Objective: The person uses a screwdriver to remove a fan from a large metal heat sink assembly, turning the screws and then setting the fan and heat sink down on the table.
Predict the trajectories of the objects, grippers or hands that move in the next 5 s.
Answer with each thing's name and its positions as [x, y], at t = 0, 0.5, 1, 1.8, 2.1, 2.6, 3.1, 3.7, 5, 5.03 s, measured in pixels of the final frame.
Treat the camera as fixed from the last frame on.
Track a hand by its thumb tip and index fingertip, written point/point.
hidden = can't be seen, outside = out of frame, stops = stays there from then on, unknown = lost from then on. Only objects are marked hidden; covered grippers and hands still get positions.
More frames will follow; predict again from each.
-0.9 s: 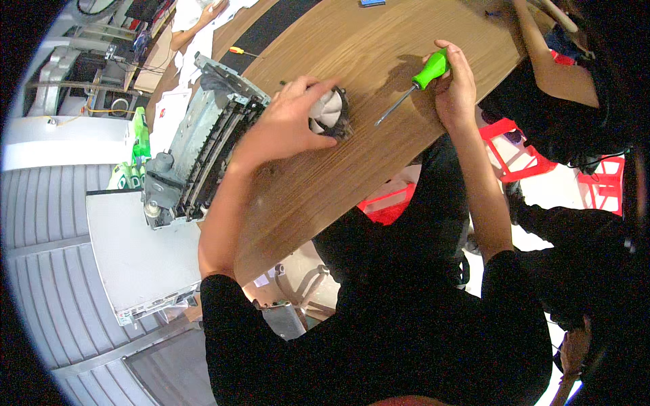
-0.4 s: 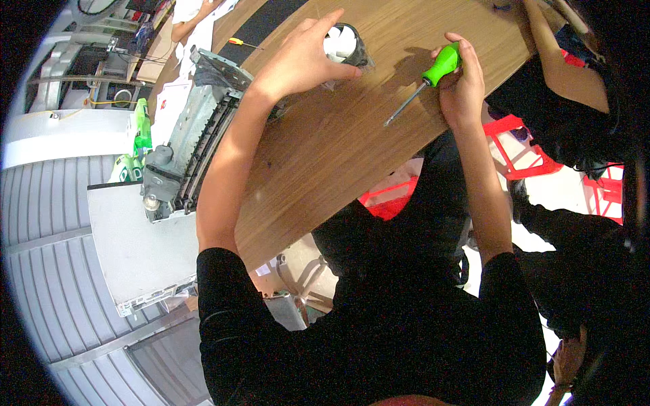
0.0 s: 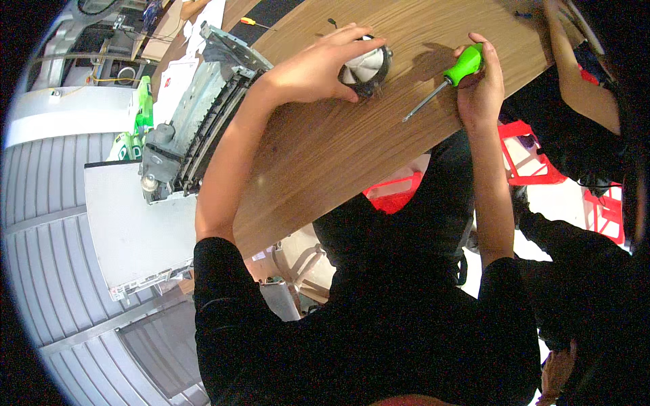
black CPU cooler with white fan blades: [364, 63] [354, 63] [354, 63] [354, 63] [354, 63] [354, 63] [351, 56] [422, 22] [419, 31] [419, 31]
green-handled screwdriver: [451, 79] [453, 84] [452, 83] [450, 83] [450, 84] [461, 102] [394, 72] [473, 65] [501, 110] [501, 111]
left hand: [351, 93]/[380, 38] [313, 174]/[309, 143] [360, 158]/[341, 126] [359, 157]/[341, 125] unknown
right hand: [486, 46]/[468, 34] [484, 46]/[466, 36] [482, 44]/[465, 35] [479, 43]/[463, 34] [478, 43]/[460, 35] [440, 44]/[427, 40] [367, 89]/[372, 29] [441, 46]/[452, 12] [487, 55]/[482, 48] [486, 55]/[481, 48]

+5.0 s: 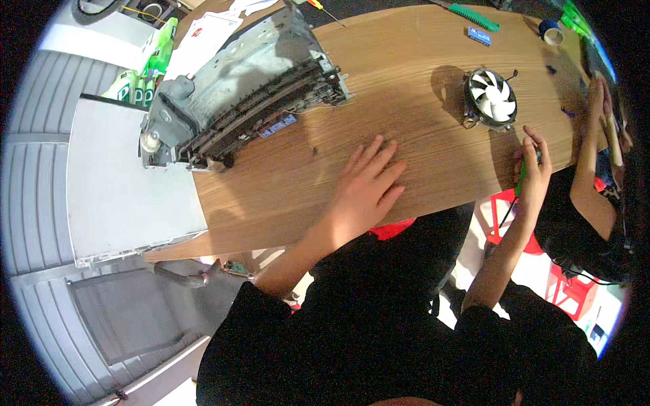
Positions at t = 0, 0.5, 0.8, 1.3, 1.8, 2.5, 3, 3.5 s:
left hand: [393, 185]/[392, 154] [335, 180]/[326, 158] [338, 194]/[341, 177] [255, 145]/[220, 117] [243, 127]/[208, 103] [254, 103]/[218, 81] unknown
right hand: [527, 138]/[524, 128] [521, 134]/[518, 127] [521, 136]/[519, 128] [518, 140]/[518, 133] [510, 143]/[512, 134] stops

